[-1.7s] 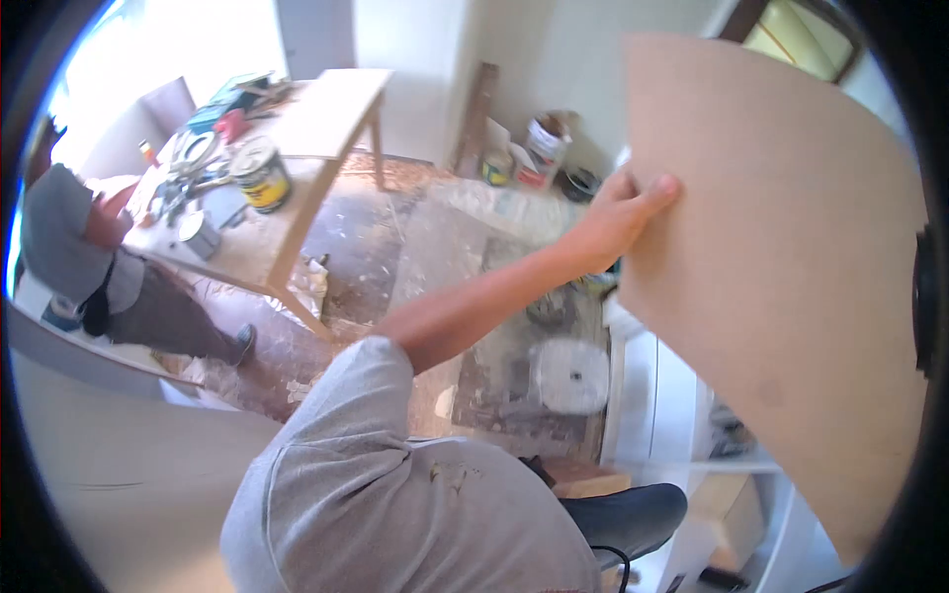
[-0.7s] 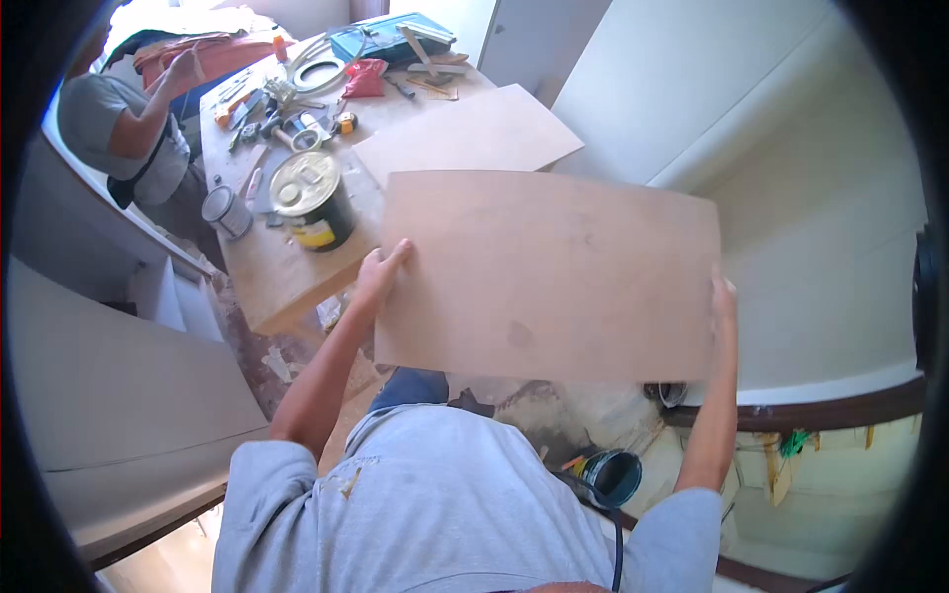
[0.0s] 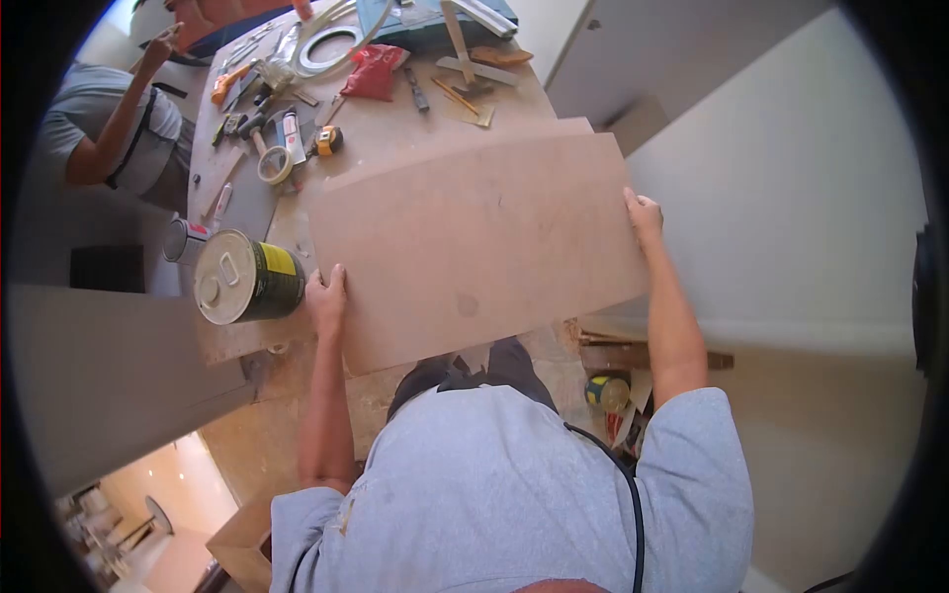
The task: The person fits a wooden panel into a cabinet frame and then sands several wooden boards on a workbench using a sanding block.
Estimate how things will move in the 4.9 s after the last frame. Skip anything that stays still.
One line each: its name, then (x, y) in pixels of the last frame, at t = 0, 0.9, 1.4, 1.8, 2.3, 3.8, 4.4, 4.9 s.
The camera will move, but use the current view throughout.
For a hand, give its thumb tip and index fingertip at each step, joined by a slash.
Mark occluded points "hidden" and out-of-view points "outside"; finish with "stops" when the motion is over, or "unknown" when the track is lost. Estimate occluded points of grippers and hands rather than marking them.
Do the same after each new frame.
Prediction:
thin wooden panel with a dark spot: (482, 245) (483, 226) (470, 225) stops
claw hammer with long wooden handle: (458, 47) (458, 47) (466, 54) (534, 106) (502, 137) outside (476, 83) (447, 98)
left hand: (339, 262)/(330, 264) (370, 225)/(330, 230) unknown
right hand: (623, 188)/(624, 202) (541, 64)/(546, 72) (457, 44)/(469, 42) (517, 117)/(520, 112) (492, 148)/(493, 143) outside (531, 53)/(515, 62) (498, 65)/(487, 87)

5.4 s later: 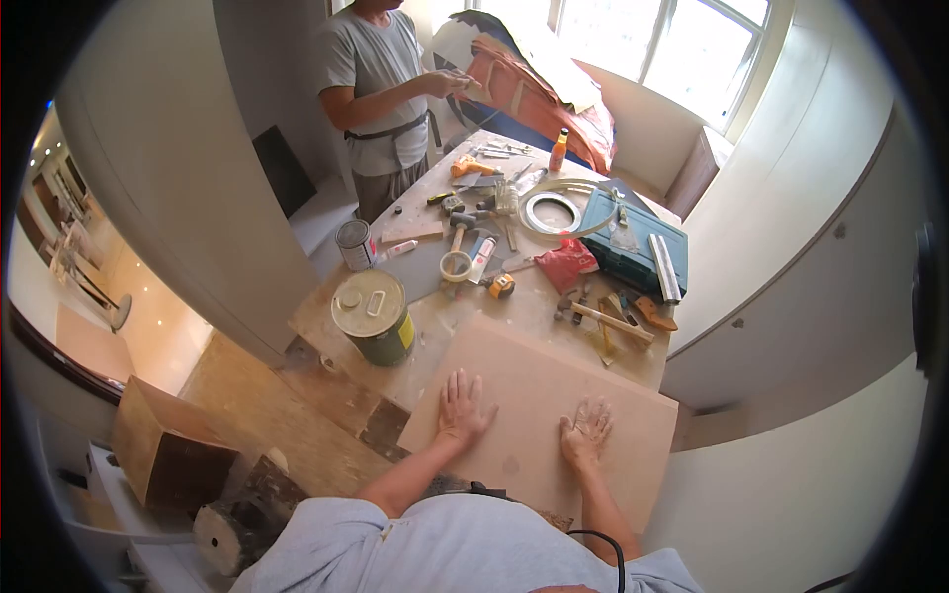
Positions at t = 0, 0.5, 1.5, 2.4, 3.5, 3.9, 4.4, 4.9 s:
left hand: (496, 403)/(477, 372) (449, 425)/(438, 390) (343, 477)/(335, 472) (364, 510)/(357, 503) (342, 516)/(335, 511) (384, 432)/(379, 415) (549, 374)/(538, 344) (537, 361)/(527, 330)
right hand: (568, 414)/(591, 395) (569, 439)/(593, 426) (510, 440)/(530, 417) (550, 381)/(561, 360) (422, 390)/(416, 365) unknown

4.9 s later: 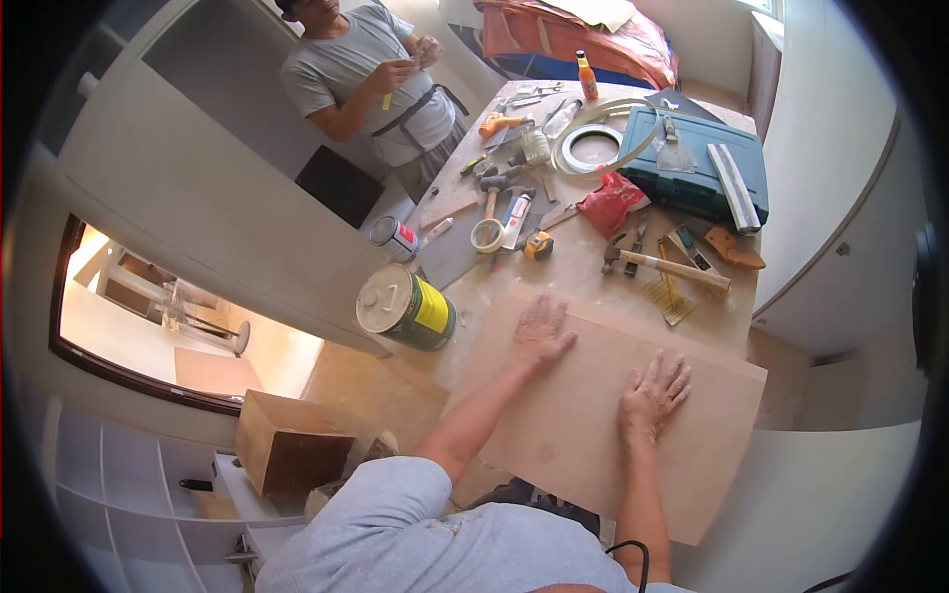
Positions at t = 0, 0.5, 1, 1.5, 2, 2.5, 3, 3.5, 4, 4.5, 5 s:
long white and grey sanding block: (733, 188) (733, 188) (733, 188) (733, 188) (733, 188) (733, 188) (733, 188) (733, 188) (730, 164) (704, 390) (482, 390)
left hand: (574, 331)/(562, 296) (464, 428)/(440, 401) (419, 436)/(399, 414) (508, 427)/(511, 392) (444, 421)/(429, 388) (557, 329)/(538, 299) (554, 328)/(536, 298) (553, 328)/(536, 299) (550, 325)/(535, 297) (510, 381)/(492, 349) (391, 499)/(377, 488)
right hand: (640, 369)/(665, 347) (634, 369)/(663, 348) (438, 440)/(438, 409) (629, 450)/(664, 432) (611, 380)/(645, 365) (740, 355)/(766, 352) (670, 273)/(673, 260) (671, 257)/(678, 249) (722, 171)/(738, 162) (691, 403)/(714, 382) (482, 397)/(472, 377)

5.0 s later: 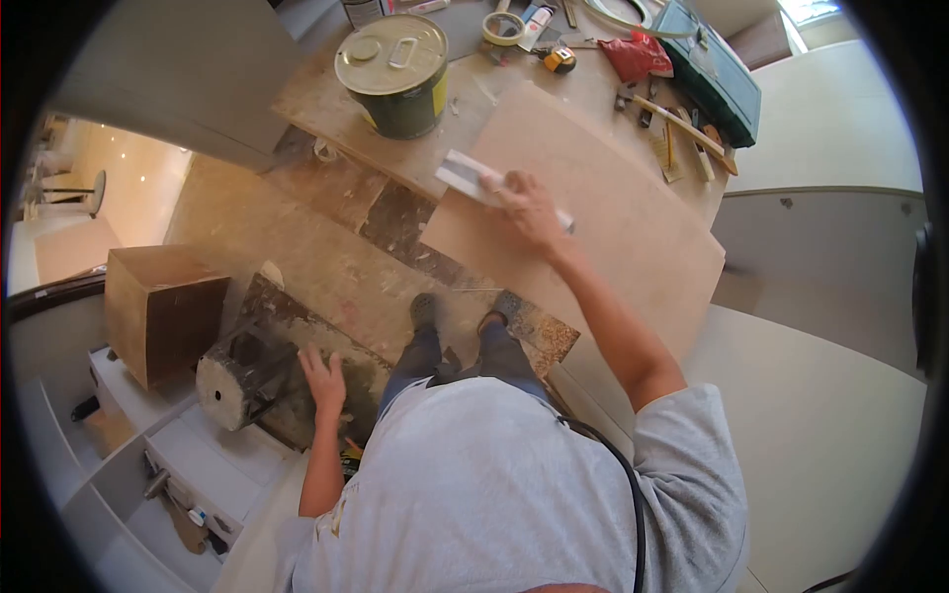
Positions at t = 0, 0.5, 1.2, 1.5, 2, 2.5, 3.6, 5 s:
long white and grey sanding block: (501, 193) (519, 152) (656, 208) (506, 145) (631, 219) (699, 260) (676, 351) (703, 320)
left hand: (334, 352)/(310, 339) (347, 426)/(331, 424) (335, 414)/(322, 410) (340, 413)/(324, 408) (348, 399)/(332, 394) (349, 393)/(333, 389) (305, 355)/(290, 345) (345, 344)/(330, 337)
right hand: (494, 203)/(486, 176) (511, 158)/(508, 133) (635, 189)/(657, 193) (504, 147)/(521, 125) (622, 209)/(641, 204) (687, 248)/(697, 251) (668, 340)/(682, 347) (698, 317)/(719, 313)

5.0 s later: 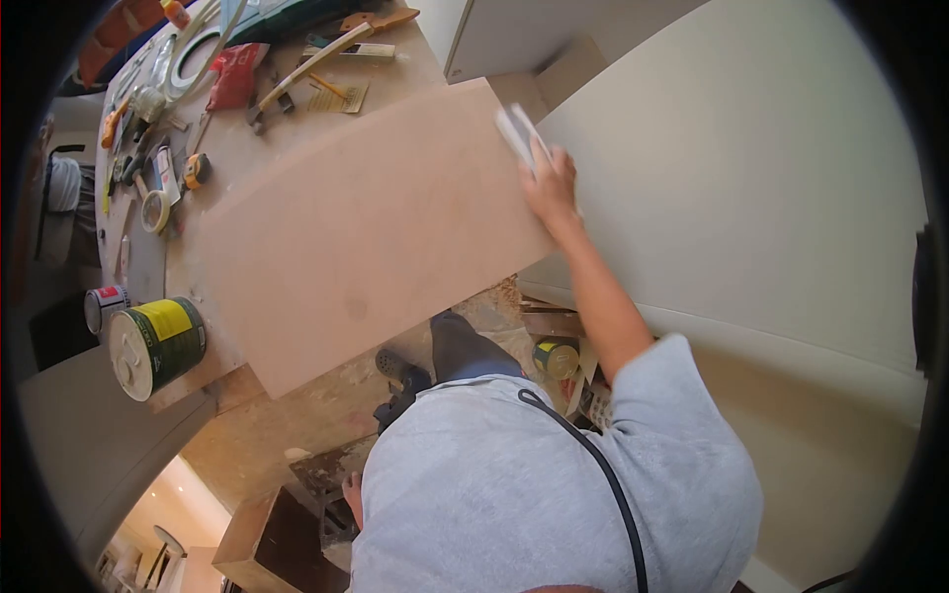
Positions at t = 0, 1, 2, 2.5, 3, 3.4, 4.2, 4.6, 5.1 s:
long white and grey sanding block: (534, 156) (421, 173) (281, 336) (290, 338) (331, 202) (270, 248) (393, 135) (302, 209) (453, 124)
left hand: (352, 467)/(345, 469) (368, 464)/(360, 466) (380, 509)/(374, 510) (381, 511)/(379, 512) (375, 508)/(371, 508) (381, 508)/(377, 511) (405, 498)/(402, 502) (381, 491)/(377, 493) (386, 487)/(380, 489)
right hand: (522, 163)/(537, 134) (409, 181)/(411, 152) (277, 349)/(270, 331) (292, 349)/(278, 341) (326, 218)/(339, 201) (269, 261)/(252, 244) (376, 152)/(392, 135) (290, 220)/(290, 200) (434, 123)/(462, 115)

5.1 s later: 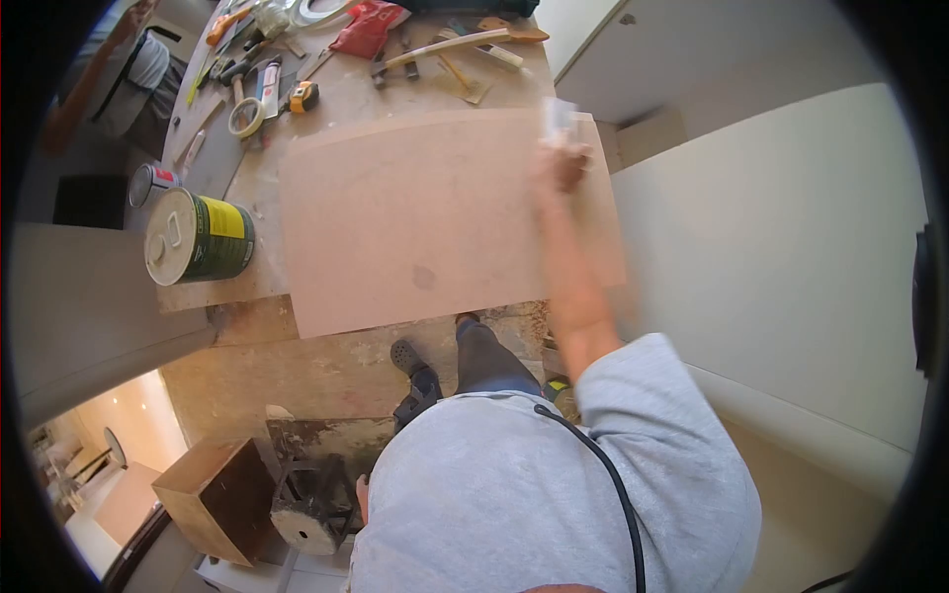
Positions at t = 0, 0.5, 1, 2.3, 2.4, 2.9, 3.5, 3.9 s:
long white and grey sanding block: (560, 144) (592, 154) (599, 224) (577, 283) (621, 253) (587, 246) (527, 252) (343, 303)
left hand: (369, 468)/(361, 470) (340, 459)/(337, 458) (328, 448)/(318, 446) (312, 446)/(306, 443) (313, 447)/(307, 444) (326, 453)/(320, 450) (332, 474)/(327, 473) (343, 474)/(337, 472)
right hand: (546, 137)/(569, 139) (580, 151)/(599, 142) (589, 222)/(603, 220) (565, 289)/(583, 266) (610, 254)/(631, 239) (570, 247)/(590, 234) (511, 265)/(520, 263) (338, 319)/(327, 294)

